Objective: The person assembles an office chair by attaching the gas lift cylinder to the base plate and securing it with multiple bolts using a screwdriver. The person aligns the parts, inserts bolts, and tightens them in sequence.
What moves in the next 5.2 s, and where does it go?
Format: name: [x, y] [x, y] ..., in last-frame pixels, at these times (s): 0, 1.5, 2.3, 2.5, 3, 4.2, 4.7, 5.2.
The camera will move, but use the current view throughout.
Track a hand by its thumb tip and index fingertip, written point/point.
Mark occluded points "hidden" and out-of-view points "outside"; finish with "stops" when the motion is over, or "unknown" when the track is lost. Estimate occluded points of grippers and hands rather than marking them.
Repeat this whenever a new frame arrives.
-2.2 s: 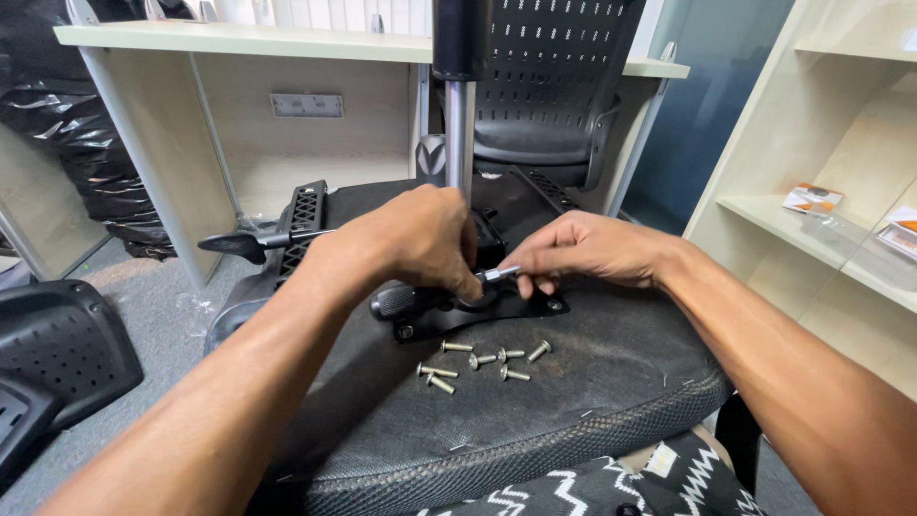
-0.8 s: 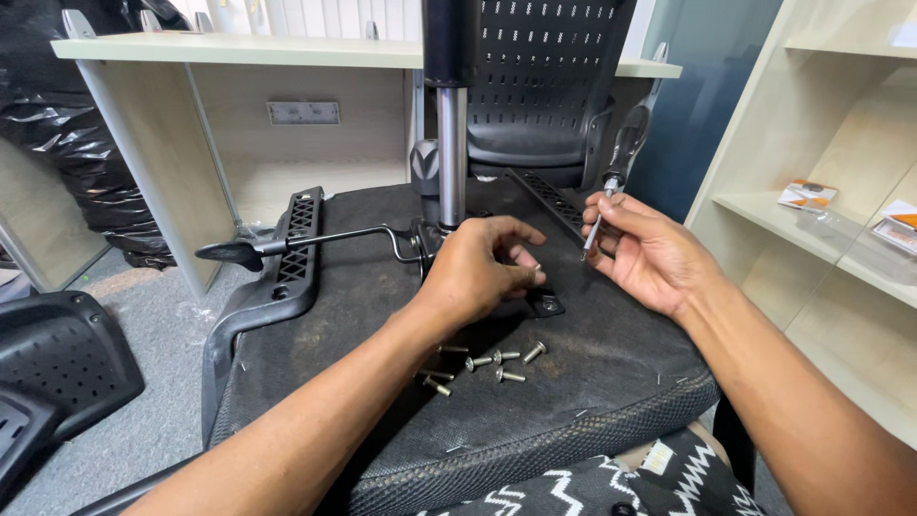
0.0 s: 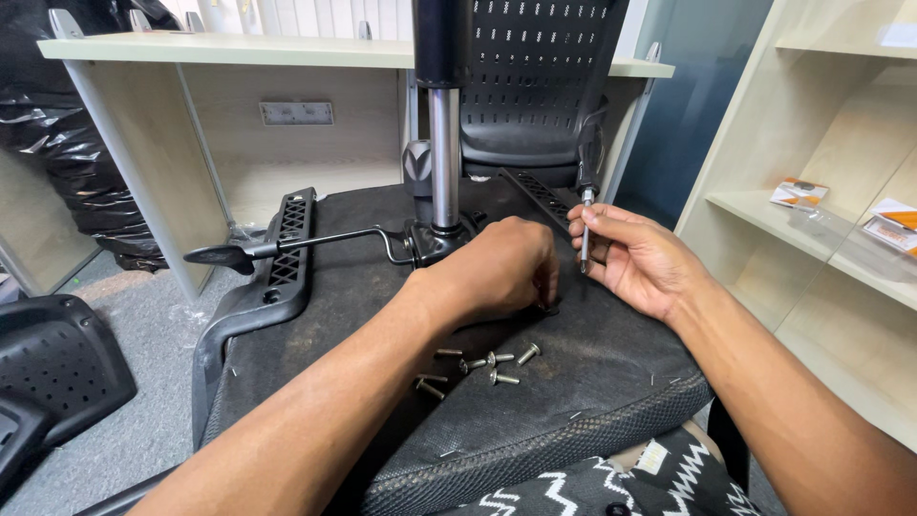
black-handled screwdriver: [587, 181] [588, 177] [584, 170] [587, 168] [598, 159] [584, 168] stops
left hand: [532, 293]/[544, 297] [552, 302]/[546, 263] [550, 301]/[549, 256] [548, 300]/[548, 256] [545, 298]/[548, 251] [542, 293]/[547, 253] [541, 294]/[549, 253] [544, 267]/[545, 237]
right hand: [592, 214]/[577, 212] [583, 216]/[566, 213] [576, 221]/[557, 216] [575, 221]/[557, 216] [585, 210]/[564, 204] [573, 222]/[555, 216] [567, 227]/[552, 219] [558, 237]/[550, 226]

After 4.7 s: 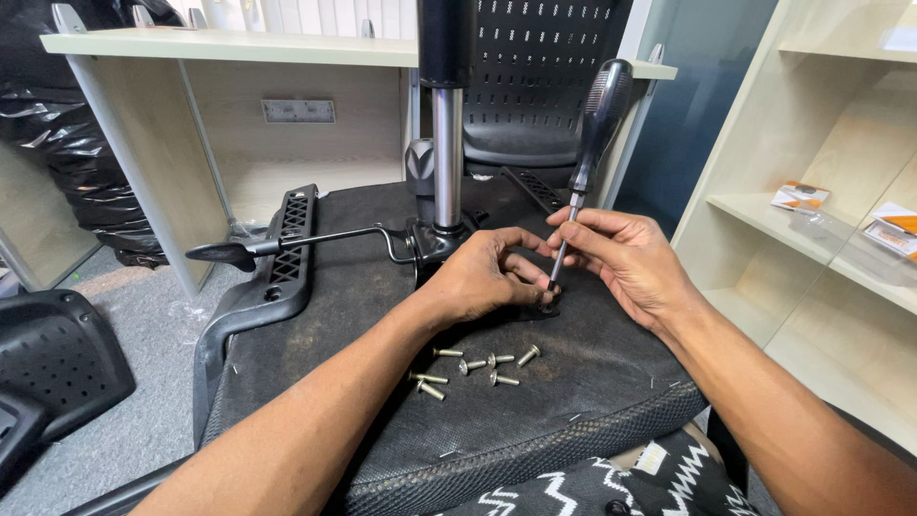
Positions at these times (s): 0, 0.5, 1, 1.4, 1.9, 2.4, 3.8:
black-handled screwdriver: [583, 172] [582, 173] [568, 174] [564, 176] [609, 186] [564, 175] [634, 165]
left hand: [542, 297]/[551, 256] [546, 270]/[547, 241] [548, 275]/[554, 246] [553, 273]/[558, 243] [560, 280]/[567, 265] [551, 273]/[546, 234] [545, 300]/[552, 255]
right hand: [569, 231]/[554, 222] [560, 240]/[552, 229] [559, 238]/[546, 234] [549, 249]/[546, 238] [569, 237]/[544, 239] [551, 237]/[543, 238] [605, 195]/[594, 196]

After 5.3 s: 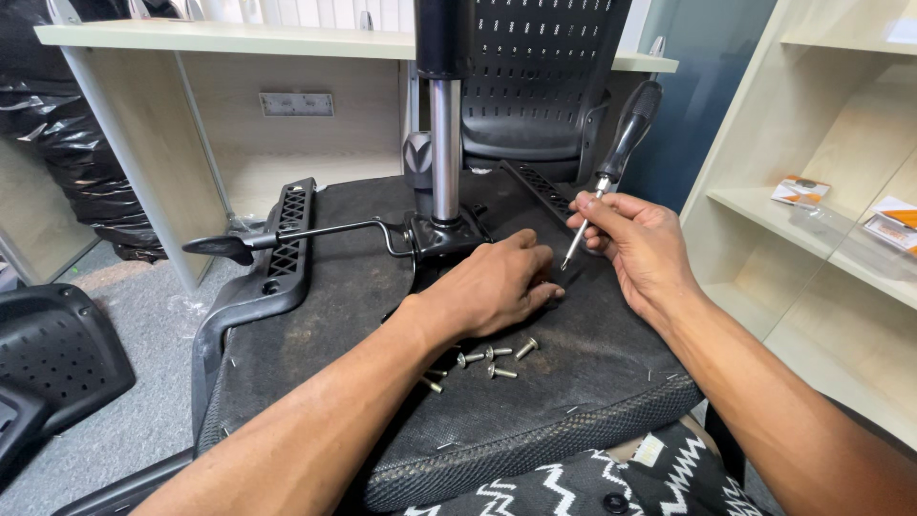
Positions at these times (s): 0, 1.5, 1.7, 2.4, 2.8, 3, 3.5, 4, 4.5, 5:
black-handled screwdriver: [610, 172] [607, 175] [605, 176] [594, 182] stops
long silver bolt: hidden [522, 282] [514, 301] [487, 333] stops
short silver bolt: [499, 351] [499, 351] [499, 351] [499, 351] [502, 351] [508, 340] [540, 296] stops
left hand: [559, 293]/[534, 281] [523, 261]/[501, 266] [508, 287]/[495, 292] [447, 338]/[460, 325] [487, 363]/[495, 342] [490, 346]/[498, 333] [527, 288]/[546, 279] [532, 291]/[554, 288] [535, 292]/[554, 289] [541, 297]/[553, 280]

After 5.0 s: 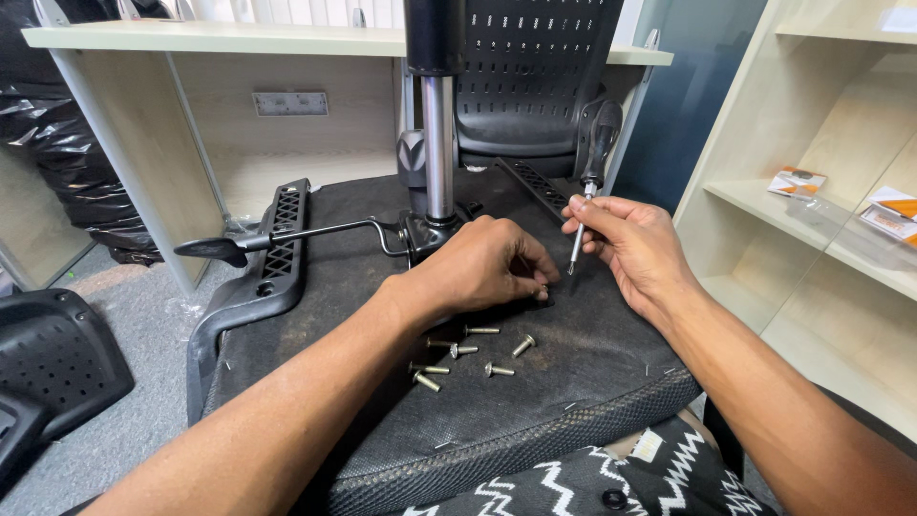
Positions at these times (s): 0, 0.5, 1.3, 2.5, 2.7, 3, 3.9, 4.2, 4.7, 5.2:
black-handled screwdriver: [592, 178] [592, 177] [592, 178] [590, 180] [592, 180] [589, 179] [585, 179] [579, 173] [571, 170] [567, 171]
left hand: [537, 294]/[549, 277] [538, 297]/[551, 266] [534, 300]/[550, 256] [539, 300]/[554, 257] [538, 301]/[556, 258] [536, 298]/[562, 257] [535, 299]/[553, 258] [527, 293]/[545, 255] [535, 267]/[536, 236] [537, 270]/[539, 237]
right hand: [577, 203]/[567, 213] [578, 204]/[568, 212] [577, 205]/[568, 213] [576, 205]/[567, 214] [575, 206]/[566, 215] [575, 206]/[567, 215] [571, 208]/[561, 215] [564, 211]/[550, 214] [554, 222]/[540, 225] [550, 227]/[535, 225]

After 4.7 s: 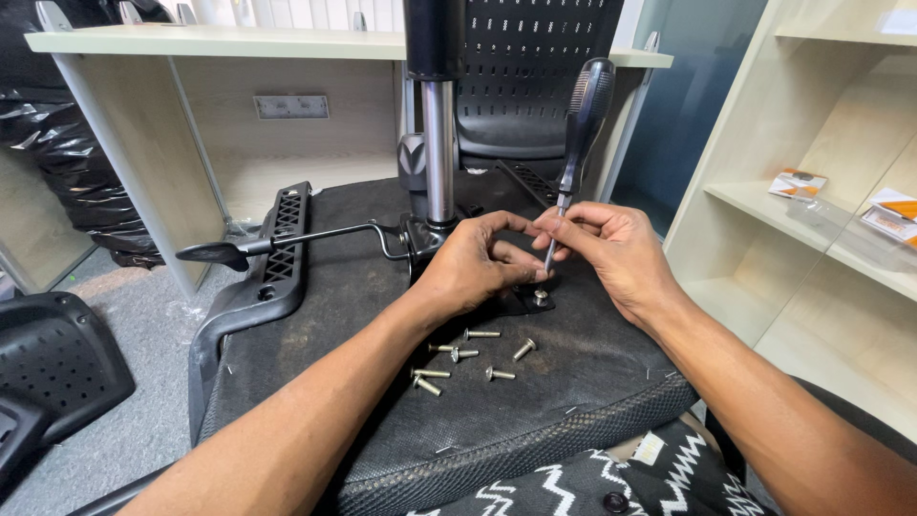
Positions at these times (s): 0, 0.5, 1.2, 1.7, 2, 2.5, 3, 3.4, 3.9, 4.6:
black-handled screwdriver: [570, 172] [566, 173] [558, 174] [579, 178] [601, 182] [544, 176] [562, 177] [545, 177] [555, 178] [562, 179]
right hand: [554, 224]/[540, 226] [549, 228]/[535, 226] [549, 236]/[539, 229] [554, 234]/[548, 219] [563, 241]/[541, 231] [545, 240]/[537, 225] [551, 236]/[537, 221] [544, 245]/[530, 228] stops

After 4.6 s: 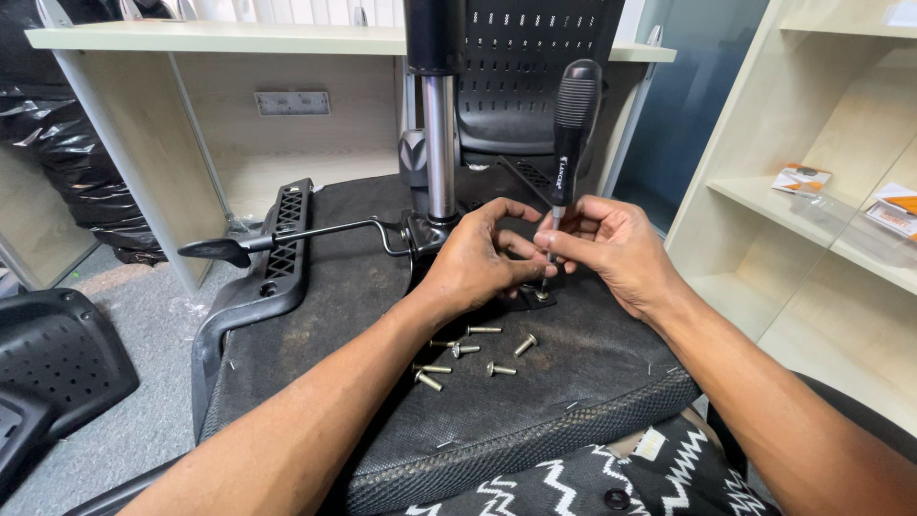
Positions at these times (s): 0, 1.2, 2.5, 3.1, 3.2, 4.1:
left hand: [544, 263]/[534, 220] [543, 267]/[540, 222] [544, 268]/[539, 224] [544, 269]/[537, 230] [546, 265]/[540, 228] [549, 272]/[541, 238]

